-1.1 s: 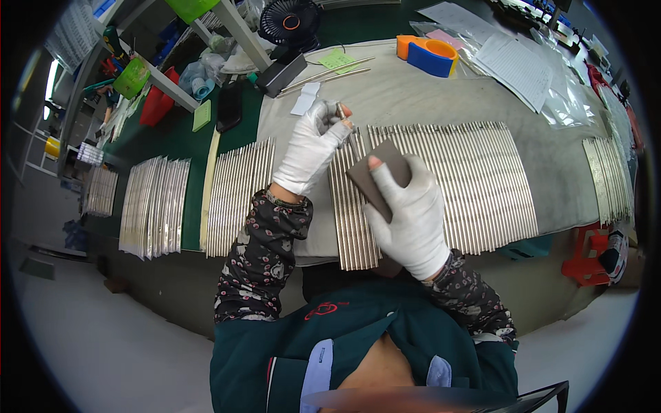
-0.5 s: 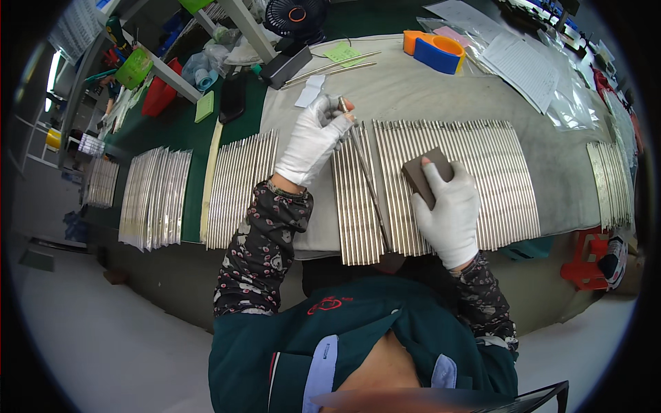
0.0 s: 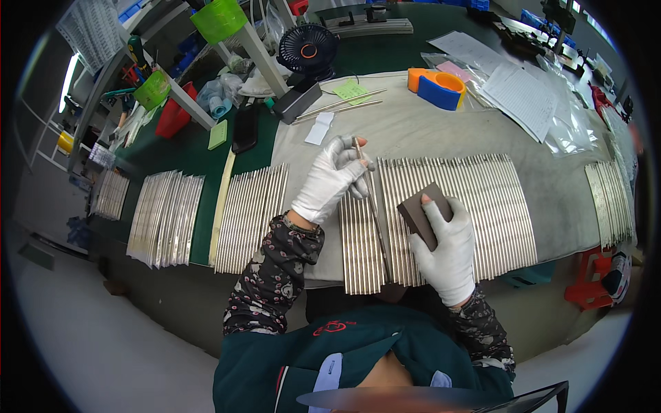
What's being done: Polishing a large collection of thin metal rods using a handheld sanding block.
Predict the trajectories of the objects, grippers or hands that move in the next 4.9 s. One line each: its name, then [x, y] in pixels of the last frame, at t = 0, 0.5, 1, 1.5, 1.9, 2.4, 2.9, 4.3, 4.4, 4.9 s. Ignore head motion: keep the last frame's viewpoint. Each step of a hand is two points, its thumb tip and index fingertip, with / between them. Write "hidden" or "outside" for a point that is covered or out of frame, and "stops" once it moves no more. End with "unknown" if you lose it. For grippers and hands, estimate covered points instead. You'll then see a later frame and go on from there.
dark gray sanding block: [424, 214] [402, 226] [405, 175] [421, 154] [404, 164] [383, 164] [384, 158] [462, 240] [460, 241] [450, 205]
thin metal rod: [374, 208] [375, 206] [380, 213] [380, 213] [378, 208] [378, 220] [379, 219] hidden hidden hidden
left hand: [364, 159]/[363, 143] [374, 169]/[372, 150] [385, 191]/[385, 187] [385, 190]/[384, 188] [381, 186]/[383, 179] [379, 173]/[379, 169] [382, 177]/[382, 174] [395, 309]/[396, 250] [396, 308]/[397, 250] [396, 296]/[398, 238]
right hand: [414, 240]/[427, 200] [383, 257]/[402, 211] [392, 206]/[414, 158] [404, 179]/[421, 137] [390, 197]/[405, 153] [385, 192]/[396, 145] [390, 180]/[401, 136] [459, 271]/[466, 224] [456, 271]/[463, 225] [447, 235]/[456, 183]

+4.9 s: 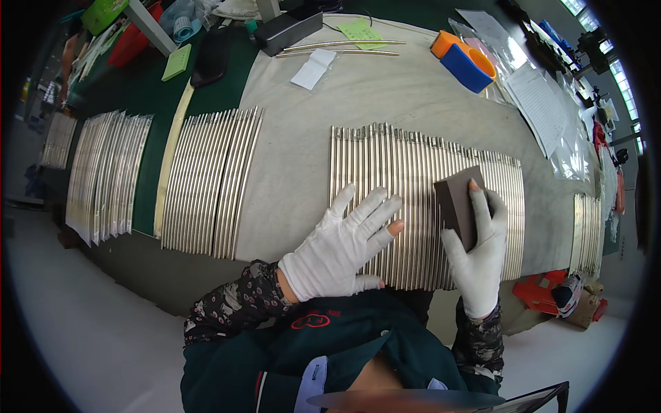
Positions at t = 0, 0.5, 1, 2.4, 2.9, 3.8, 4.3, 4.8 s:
dark gray sanding block: [462, 205] [425, 170] [380, 145] [490, 206] [464, 266] [408, 247] [410, 251] [462, 173]
thin metal rod: hidden hidden hidden hidden hidden hidden [390, 188] [399, 201]
left hand: [379, 290]/[392, 226] [380, 274]/[389, 212] [376, 270]/[381, 208] [379, 269]/[384, 202] [371, 247]/[378, 195] [379, 120]/[379, 111] [404, 98]/[398, 90] [417, 110]/[413, 103]
right hand: [450, 236]/[476, 184] [414, 193]/[435, 151] [373, 168]/[386, 129] [481, 220]/[501, 194] [444, 289]/[476, 255] [381, 273]/[414, 236] [386, 272]/[424, 241] [433, 189]/[473, 158]

